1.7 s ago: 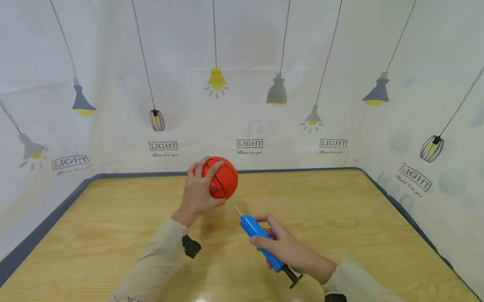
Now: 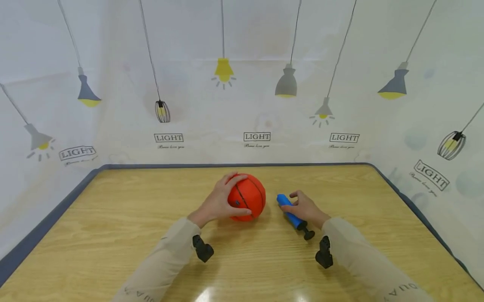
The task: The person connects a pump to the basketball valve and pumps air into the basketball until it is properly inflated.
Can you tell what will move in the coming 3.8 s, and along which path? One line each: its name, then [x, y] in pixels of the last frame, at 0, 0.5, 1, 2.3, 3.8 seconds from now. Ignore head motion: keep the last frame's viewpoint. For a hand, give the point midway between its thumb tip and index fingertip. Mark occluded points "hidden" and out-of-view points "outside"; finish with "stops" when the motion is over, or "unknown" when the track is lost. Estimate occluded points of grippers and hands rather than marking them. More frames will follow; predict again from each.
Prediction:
left hand: [249, 191] [245, 193] [247, 197] [257, 200] [241, 189]
right hand: [285, 199] [285, 201] [288, 202] [293, 200] [298, 196]

